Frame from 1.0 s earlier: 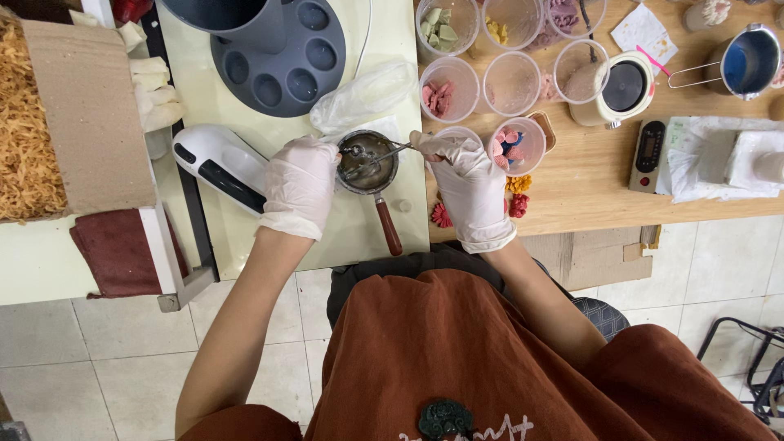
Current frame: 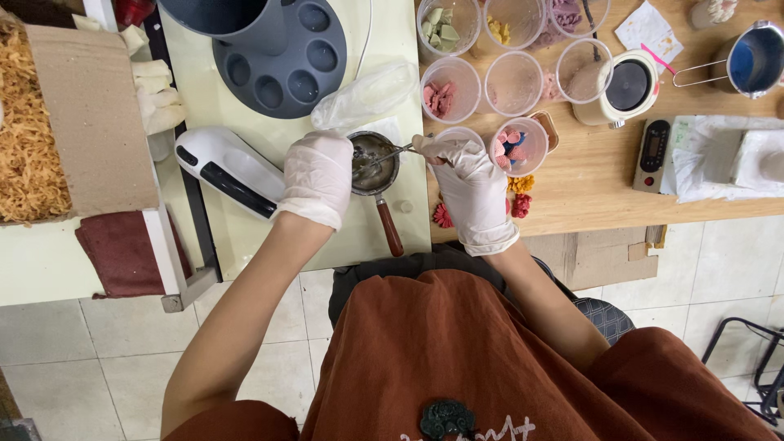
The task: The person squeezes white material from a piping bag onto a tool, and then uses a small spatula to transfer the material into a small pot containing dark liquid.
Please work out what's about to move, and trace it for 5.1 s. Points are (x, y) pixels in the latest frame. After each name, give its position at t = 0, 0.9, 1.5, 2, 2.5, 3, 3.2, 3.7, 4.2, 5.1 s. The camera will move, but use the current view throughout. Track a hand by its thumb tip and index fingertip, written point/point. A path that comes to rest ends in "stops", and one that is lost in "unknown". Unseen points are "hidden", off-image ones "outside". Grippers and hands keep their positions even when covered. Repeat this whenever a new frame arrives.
small metal spatula: (385, 157) (424, 145) stops
left hand: (337, 150)/(337, 151) (339, 154)/(339, 153) (339, 154)/(340, 155) (348, 149)/(339, 156) (348, 145)/(337, 155) (350, 145)/(339, 155) (350, 145)/(339, 156) (352, 147)/(341, 155) stops
right hand: (427, 159)/(423, 145) (400, 160)/(389, 147) (399, 166)/(381, 150) (405, 160)/(400, 146) (390, 157)/(388, 147) (385, 166)/(387, 158) (388, 167)/(387, 158) (384, 173)/(381, 164) (384, 174)/(383, 165) (390, 171)/(390, 162)

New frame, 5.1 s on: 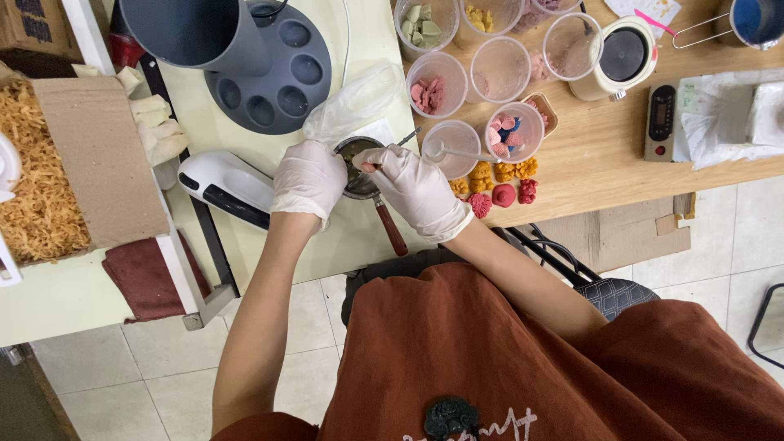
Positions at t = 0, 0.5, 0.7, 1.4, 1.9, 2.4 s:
right hand: (372, 171)/(370, 163) (364, 182)/(361, 174) (371, 175)/(370, 167) (378, 154)/(382, 150) (385, 152)/(388, 144) (376, 161)/(378, 154)

